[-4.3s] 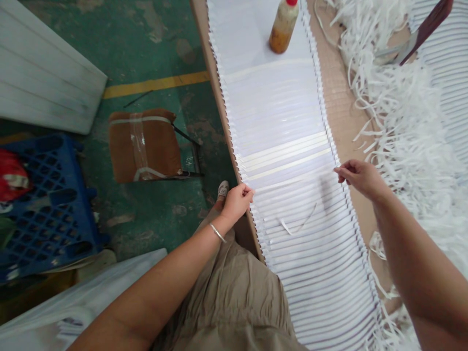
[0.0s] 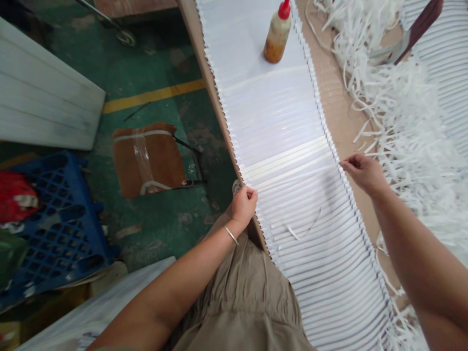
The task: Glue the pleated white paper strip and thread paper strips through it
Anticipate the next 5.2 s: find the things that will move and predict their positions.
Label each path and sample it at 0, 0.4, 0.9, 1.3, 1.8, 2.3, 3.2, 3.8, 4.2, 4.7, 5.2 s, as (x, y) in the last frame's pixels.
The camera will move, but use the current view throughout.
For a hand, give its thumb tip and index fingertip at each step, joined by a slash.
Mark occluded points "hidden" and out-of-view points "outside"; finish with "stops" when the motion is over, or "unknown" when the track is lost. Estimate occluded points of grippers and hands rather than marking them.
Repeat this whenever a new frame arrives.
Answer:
thin white paper strip: hidden hidden hidden hidden (370, 160) (310, 213) (297, 174) (295, 173) stops
left hand: (254, 193)/(254, 197) (254, 193)/(254, 197) (255, 192)/(254, 196) (255, 192)/(253, 196) (259, 200)/(259, 199) (295, 214)/(295, 221) (252, 190)/(253, 193) (253, 189)/(254, 192) (254, 188)/(253, 191) (254, 187)/(251, 188) (265, 190)/(265, 190)
right hand: (339, 163)/(343, 166) (336, 160)/(339, 162) (331, 158)/(333, 160) (332, 157)/(333, 159) (362, 174)/(361, 178) (329, 218)/(328, 226) (337, 161)/(339, 165) (334, 155)/(336, 158) (330, 153)/(332, 156) (337, 150)/(338, 151) (359, 162)/(358, 165)

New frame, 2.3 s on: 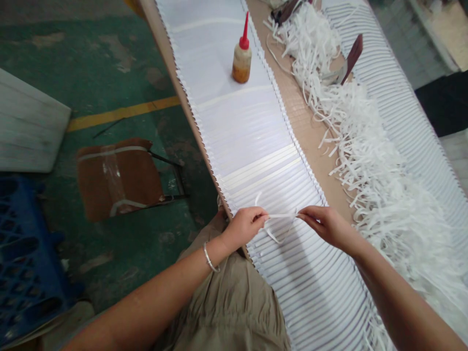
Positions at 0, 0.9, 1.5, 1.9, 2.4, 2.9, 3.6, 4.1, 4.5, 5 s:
thin white paper strip: (278, 215) (268, 180) (267, 180) (267, 177) (268, 176) (267, 177) hidden hidden hidden hidden
thin white paper strip: hidden hidden hidden hidden hidden (325, 154) (288, 208) (273, 188) (265, 215) (265, 215)
left hand: (268, 218)/(270, 225) (230, 200)/(231, 203) (231, 199)/(231, 202) (232, 198)/(231, 201) (232, 197)/(229, 198) (241, 198)/(242, 199) (253, 212)/(254, 217) (281, 212)/(289, 205) (268, 237)/(276, 233) (256, 218)/(259, 220)
right hand: (297, 218)/(298, 226) (304, 166)/(306, 169) (302, 161)/(304, 163) (299, 160)/(301, 162) (306, 157)/(307, 157) (324, 166)/(324, 169) (329, 203)/(332, 209) (293, 215)/(297, 222) (320, 181)/(323, 188) (333, 180)/(331, 181)

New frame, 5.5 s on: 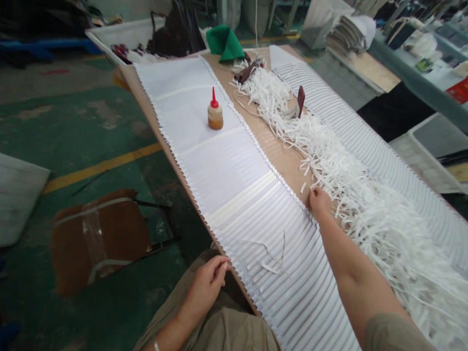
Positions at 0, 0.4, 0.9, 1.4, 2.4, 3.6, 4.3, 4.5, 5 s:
thin white paper strip: (314, 185) (335, 206) (311, 222) (282, 244) (251, 207) (248, 203) (247, 200) hidden hidden
thin white paper strip: hidden hidden hidden hidden hidden hidden (304, 176) (300, 185) (268, 244)
left hand: (229, 264)/(233, 264) (236, 238)/(242, 239) unknown
right hand: (312, 191)/(311, 193) (333, 220)/(332, 223) unknown

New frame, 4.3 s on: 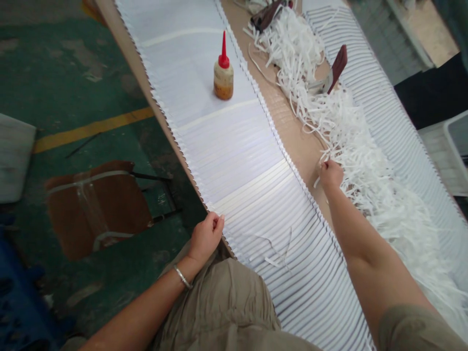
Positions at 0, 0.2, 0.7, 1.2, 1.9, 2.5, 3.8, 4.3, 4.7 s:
thin white paper strip: (321, 170) (317, 182) (274, 242) (278, 258) stops
thin white paper strip: hidden hidden hidden (326, 162) (282, 220) (262, 229) (258, 193) stops
left hand: (222, 218)/(218, 227) (245, 225)/(246, 227) (254, 243)/(255, 247) (244, 228)/(243, 232) (289, 243)/(295, 247) (266, 241)/(266, 246) (222, 218)/(220, 222) stops
right hand: (324, 165)/(321, 166) (314, 190)/(314, 194) (294, 235)/(303, 239) (322, 165)/(324, 167) (292, 248)/(290, 246) (264, 243)/(269, 243) (294, 170)/(296, 172) (288, 169)/(291, 171) (288, 170)/(289, 172)

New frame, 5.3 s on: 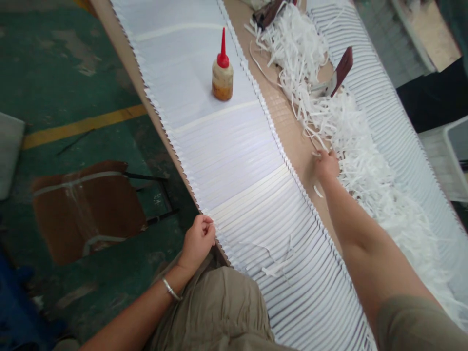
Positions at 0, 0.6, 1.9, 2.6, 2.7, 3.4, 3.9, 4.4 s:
thin white paper strip: (317, 151) (265, 244) (252, 199) (250, 195) (251, 196) (252, 195) hidden hidden
thin white paper strip: hidden hidden hidden hidden hidden (317, 151) (270, 237) (251, 205)
left hand: (214, 226)/(211, 224) (263, 245)/(271, 244) (213, 222)/(214, 226) (215, 220)/(214, 225) (215, 220)/(214, 225) (225, 222)/(227, 222) (245, 242)/(247, 247) (209, 226)/(210, 230)
right hand: (320, 160)/(318, 154) (269, 244)/(271, 249) (289, 175)/(291, 178) (286, 172)/(289, 174) (285, 172)/(287, 174) (326, 173)/(325, 173) (293, 238)/(301, 247) (287, 190)/(294, 196)

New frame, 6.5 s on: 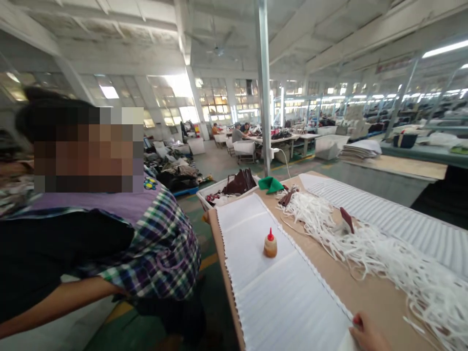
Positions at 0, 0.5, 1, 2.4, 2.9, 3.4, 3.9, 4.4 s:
thin white paper strip: hidden hidden (359, 265) outside outside outside outside outside
right hand: (352, 328)/(357, 329) (348, 317)/(356, 326) (370, 280)/(367, 278) outside outside outside outside (354, 318)/(364, 325)

